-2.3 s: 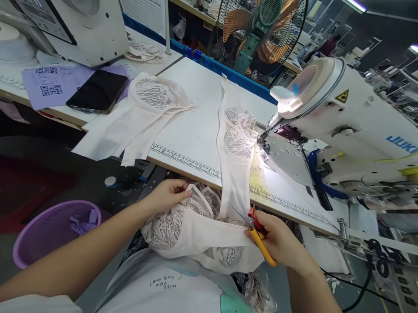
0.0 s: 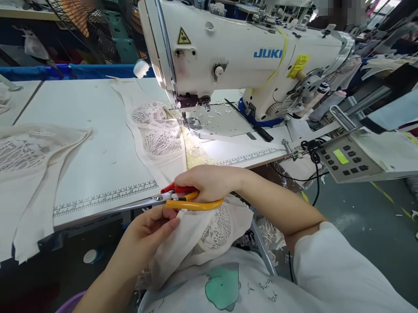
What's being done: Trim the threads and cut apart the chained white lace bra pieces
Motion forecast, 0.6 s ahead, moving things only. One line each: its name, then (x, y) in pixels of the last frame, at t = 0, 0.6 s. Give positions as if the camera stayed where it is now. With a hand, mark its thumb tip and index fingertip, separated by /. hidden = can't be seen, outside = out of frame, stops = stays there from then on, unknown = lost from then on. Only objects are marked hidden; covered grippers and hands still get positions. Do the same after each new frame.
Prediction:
left hand: (179, 220)/(177, 220) (183, 216)/(183, 213)

